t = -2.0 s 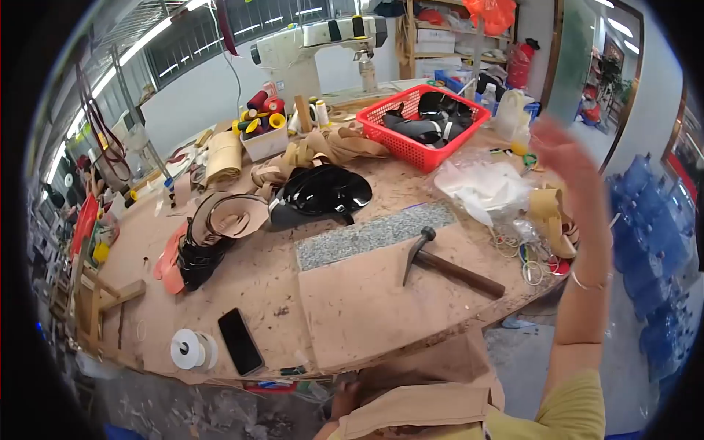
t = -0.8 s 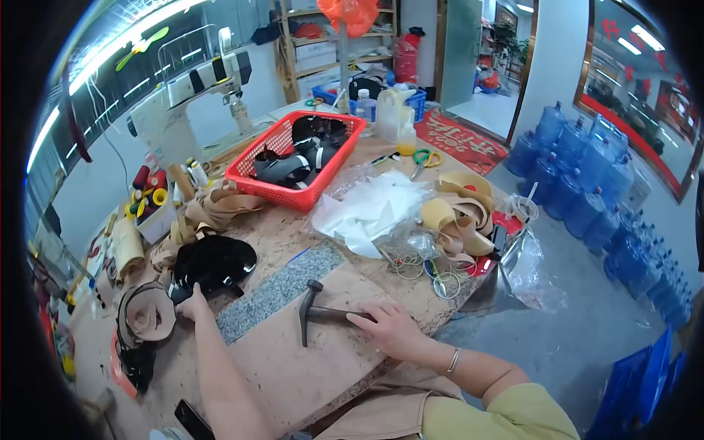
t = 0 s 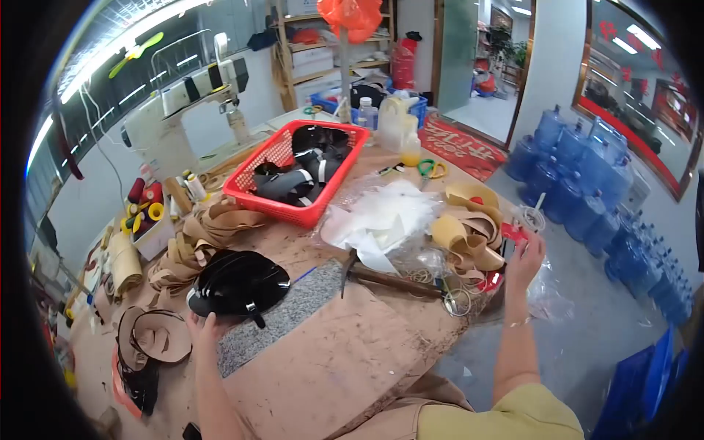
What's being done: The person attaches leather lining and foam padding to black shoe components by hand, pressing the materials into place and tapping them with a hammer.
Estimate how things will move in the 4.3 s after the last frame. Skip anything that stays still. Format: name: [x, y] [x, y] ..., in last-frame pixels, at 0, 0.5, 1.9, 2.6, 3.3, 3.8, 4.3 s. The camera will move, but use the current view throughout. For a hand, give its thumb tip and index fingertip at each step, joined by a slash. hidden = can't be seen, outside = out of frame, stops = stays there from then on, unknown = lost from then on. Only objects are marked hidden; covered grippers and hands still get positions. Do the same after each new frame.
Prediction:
black shoe upper with strap: [242, 284] [236, 295] outside [329, 391] [310, 404] [296, 383] [296, 383]
left hand: [214, 312]/[198, 300] [208, 297]/[190, 307] outside/[299, 429] [291, 355]/[287, 342] [264, 365]/[266, 351] [308, 355]/[301, 313] [331, 249]/[329, 246]
right hand: [511, 245]/[517, 234] [453, 192]/[451, 181] [351, 418]/[332, 384] [339, 386]/[330, 380] [335, 388]/[316, 376] [347, 257]/[341, 246] [363, 200]/[363, 201]

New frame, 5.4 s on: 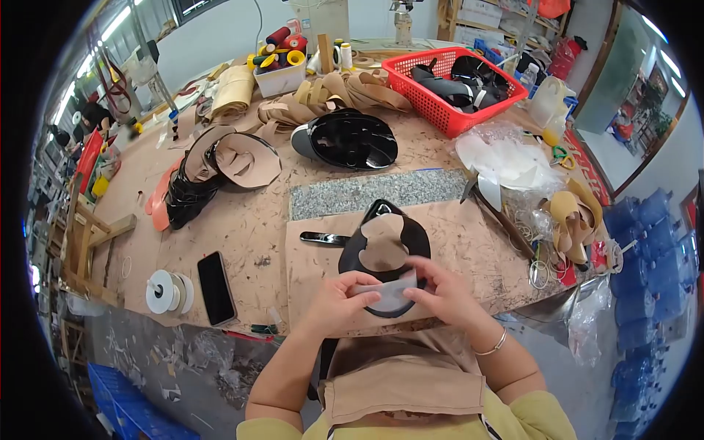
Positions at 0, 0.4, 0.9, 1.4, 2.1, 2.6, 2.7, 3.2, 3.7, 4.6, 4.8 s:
black shoe upper with strap: [383, 251] [383, 256] [392, 251] [408, 253] [427, 291] stops
white foam toe padding: [387, 293] [391, 295] [390, 290] [412, 290] [409, 310] stops
tan leather lining: hidden hidden hidden [579, 211] [511, 224] [460, 227] [440, 223] [421, 202] [442, 261] [425, 175] [429, 215]
left hand: [378, 296]/[376, 278] [377, 297]/[368, 275] [415, 344]/[401, 291] [423, 335]/[410, 290] [500, 285]/[512, 253] [428, 228]/[433, 213] [407, 201]/[425, 189] [388, 184]/[398, 148] [356, 259]/[356, 221] [368, 171]/[389, 175] [388, 225]/[412, 222]
right hand: [408, 291]/[410, 270] [405, 292]/[411, 268] [416, 283]/[420, 262] [592, 222]/[598, 211] [535, 194]/[536, 190] [491, 212]/[493, 211] [468, 234]/[468, 228] [486, 208]/[463, 198] [481, 287]/[462, 255] [482, 167]/[485, 144] [467, 196]/[455, 183]

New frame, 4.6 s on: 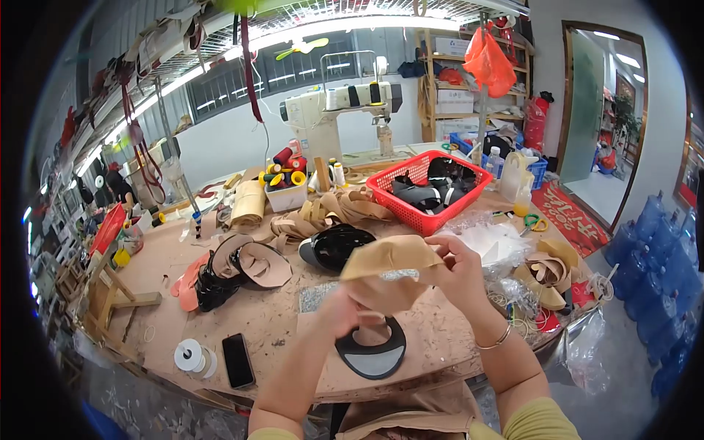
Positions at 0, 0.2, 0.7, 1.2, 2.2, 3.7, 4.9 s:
black shoe upper with strap: [371, 343] [371, 343] [371, 343] [371, 343] [363, 316] [377, 323] [373, 327]
tan leather lining: [387, 273] [395, 299] [388, 320] [351, 294] [373, 338] [360, 333] [355, 333]
left hand: [351, 274]/[367, 275] [367, 308]/[386, 306] [373, 343]/[390, 337] [338, 309]/[333, 289] [358, 355]/[351, 339] [342, 336]/[339, 333] [345, 323]/[347, 316]
right hand: [422, 261]/[423, 245] [419, 282]/[413, 275] [403, 291]/[398, 294] [381, 292]/[386, 277] [403, 346]/[400, 324] [369, 364]/[365, 356] [377, 359]/[375, 358]

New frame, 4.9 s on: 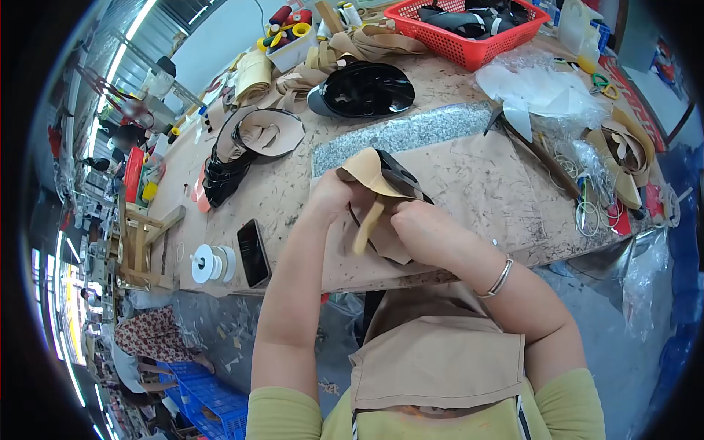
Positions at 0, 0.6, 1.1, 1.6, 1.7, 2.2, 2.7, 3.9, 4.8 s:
black shoe upper with strap: [394, 192] [393, 193] [392, 197] [392, 194] [393, 193] [392, 200] [397, 198] [408, 215] [394, 196]
tan leather lining: [377, 200] [378, 202] [381, 204] [380, 203] [381, 204] [392, 210] [400, 199] [415, 218] [401, 199]
left hand: [365, 186]/[369, 176] [371, 178]/[368, 166] [358, 164]/[368, 155] [374, 174]/[368, 166] [371, 172]/[367, 165] [347, 192]/[339, 182] [420, 268]/[421, 249] [430, 274]/[428, 256] [418, 253]/[420, 241]
right hand: [407, 236]/[404, 235] [405, 234]/[406, 233] [404, 232]/[405, 233] [405, 223]/[404, 220] [407, 218]/[405, 214] [439, 202]/[436, 189] [441, 209]/[436, 199] [444, 198]/[447, 193] [452, 167]/[440, 156]

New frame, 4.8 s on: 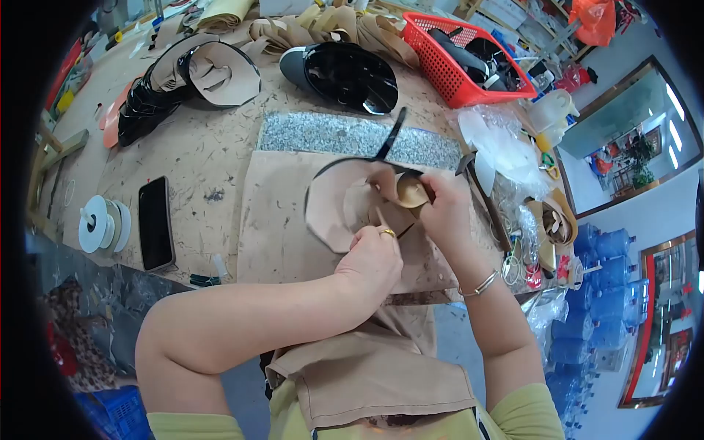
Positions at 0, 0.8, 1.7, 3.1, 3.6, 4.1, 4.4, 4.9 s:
black shoe upper with strap: [363, 203] [393, 207] [334, 211] [374, 192] [372, 200] [342, 228] [389, 263] [408, 245]
tan leather lining: [363, 207] [393, 207] [334, 211] [389, 208] [388, 221] [350, 245] [389, 263] [411, 245]
left hand: [369, 271]/[370, 257] [412, 264]/[387, 243] [359, 298]/[351, 240] [358, 246]/[363, 235] [358, 258]/[362, 255] [315, 303]/[309, 286] [343, 330]/[331, 307] [388, 303]/[379, 285]
right hand: [427, 193]/[420, 178] [409, 191]/[413, 179] [403, 231]/[417, 213] [406, 259]/[407, 253] [413, 269]/[413, 264] [402, 281]/[408, 268] [419, 300]/[419, 285] [440, 295]/[442, 285]

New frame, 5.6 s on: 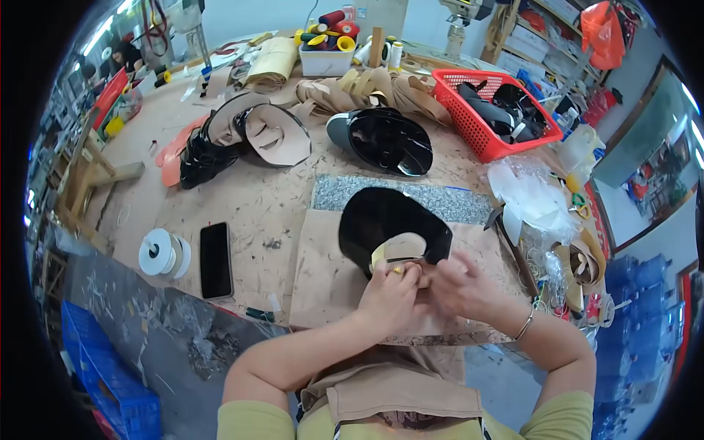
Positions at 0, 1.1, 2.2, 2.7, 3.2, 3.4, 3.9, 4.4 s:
black shoe upper with strap: [391, 229] [381, 224] [491, 257] [468, 242] [465, 245] [460, 247] [457, 253] [456, 252]
tan leather lining: [398, 253] [383, 240] [480, 269] [466, 264] [459, 261] [452, 260] [454, 268] [454, 269]
left hand: [420, 302]/[411, 274] [405, 293]/[410, 269] [437, 277]/[452, 268] [434, 333]/[424, 292] [420, 346]/[417, 302] [419, 347]/[417, 305] stops
right hand: [446, 294]/[439, 284] [423, 300]/[422, 288] [467, 301]/[470, 291] [460, 277]/[457, 269] [418, 289]/[411, 282] [401, 288]/[398, 283] [381, 287]/[387, 288] [380, 287]/[387, 289]

